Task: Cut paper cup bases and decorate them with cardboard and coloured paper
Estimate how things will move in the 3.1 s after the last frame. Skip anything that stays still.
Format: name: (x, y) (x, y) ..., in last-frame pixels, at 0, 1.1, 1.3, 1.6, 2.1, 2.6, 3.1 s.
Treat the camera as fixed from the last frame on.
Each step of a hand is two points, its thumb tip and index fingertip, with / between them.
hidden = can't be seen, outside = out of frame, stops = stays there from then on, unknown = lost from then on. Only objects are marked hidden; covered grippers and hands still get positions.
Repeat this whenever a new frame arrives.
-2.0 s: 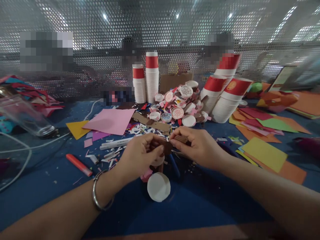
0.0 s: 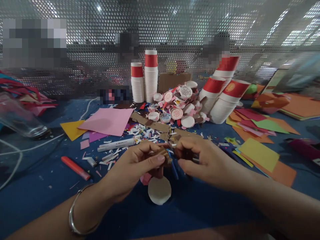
small brown cardboard piece: (164, 157) (161, 145) (161, 145) (162, 148) (164, 152) (166, 151) (164, 149)
left hand: (168, 155)/(162, 163) (167, 147)/(165, 151) (167, 146)/(165, 150) (169, 149)/(164, 156) (173, 153)/(167, 159) (173, 150)/(169, 157) (170, 149)/(166, 155)
right hand: (182, 163)/(184, 164) (169, 142)/(176, 157) (168, 143)/(172, 154) (167, 144)/(171, 153) (167, 152)/(176, 168) (167, 153)/(179, 168) (169, 150)/(177, 166)

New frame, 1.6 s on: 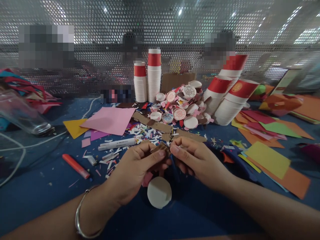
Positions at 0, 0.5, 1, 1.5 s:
right hand: (168, 145)/(172, 155) (168, 153)/(177, 171) (168, 154)/(180, 171) (170, 151)/(178, 168)

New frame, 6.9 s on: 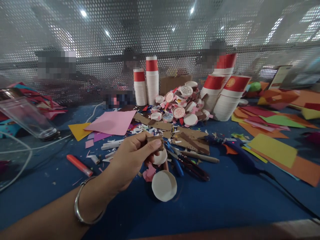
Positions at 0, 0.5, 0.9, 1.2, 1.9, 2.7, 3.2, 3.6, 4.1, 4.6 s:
small brown cardboard piece: (155, 141) (161, 144) (165, 149) (165, 153) (168, 156) (162, 151) (160, 144) (163, 148) (162, 150) (161, 150)
left hand: (163, 140)/(160, 148) (168, 143)/(163, 154) (170, 148)/(166, 159) (169, 153)/(168, 163) (175, 164)/(166, 170) (172, 149)/(166, 160) (167, 144)/(163, 150) (173, 149)/(167, 151) (164, 152)/(166, 154) (162, 153)/(160, 161)

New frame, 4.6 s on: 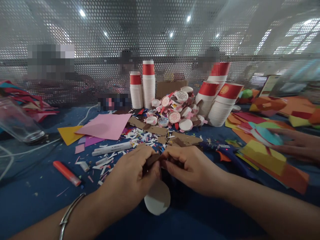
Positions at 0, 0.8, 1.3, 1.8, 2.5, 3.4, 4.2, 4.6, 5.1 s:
left hand: (155, 161)/(153, 170) (156, 161)/(154, 170) (155, 164)/(152, 172) (156, 162)/(152, 172) (156, 167)/(154, 177) (159, 169)/(155, 175) (158, 171)/(155, 177) (161, 164)/(154, 173) (161, 163)/(156, 174)
right hand: (164, 164)/(163, 173) (166, 164)/(163, 170) (165, 166)/(165, 171) (165, 165)/(165, 172) (165, 171)/(170, 176) (166, 171)/(169, 176) (166, 175)/(168, 181) (165, 170)/(167, 178) (165, 169)/(167, 177)

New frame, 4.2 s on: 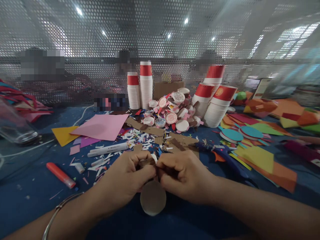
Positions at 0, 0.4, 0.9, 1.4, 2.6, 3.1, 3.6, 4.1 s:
left hand: (154, 172)/(151, 178) (157, 165)/(150, 174) (157, 164)/(152, 175) (160, 172)/(156, 178) (157, 171)/(154, 176) (157, 164)/(152, 177) (158, 164)/(154, 173) (159, 163)/(154, 169)
right hand: (162, 176)/(164, 182) (161, 171)/(163, 179) (161, 170)/(163, 178) (163, 178)/(172, 183) (162, 174)/(167, 180) (161, 172)/(164, 181) (161, 171)/(163, 178) (161, 169)/(165, 177)

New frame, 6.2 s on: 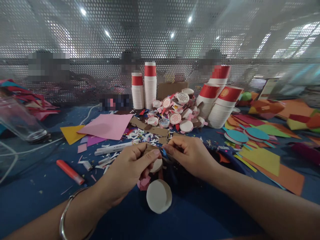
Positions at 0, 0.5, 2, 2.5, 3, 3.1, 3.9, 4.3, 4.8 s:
small brown cardboard piece: (154, 149) (153, 156) (158, 152) (157, 155) (157, 151) (156, 151) (156, 153) (155, 152) (155, 143)
left hand: (161, 149)/(156, 162) (164, 160)/(159, 175) (167, 153)/(162, 160) (170, 161)/(161, 165) (165, 152)/(160, 158) (165, 152)/(160, 158) (164, 154)/(159, 161) (159, 154)/(157, 158) (161, 147)/(159, 149)
right hand: (164, 145)/(173, 155) (159, 155)/(159, 160) (163, 153)/(167, 163) (162, 159)/(168, 168) (161, 152)/(166, 163) (160, 151)/(165, 163) (159, 155)/(163, 165) (159, 156)/(163, 165) (161, 149)/(164, 157)

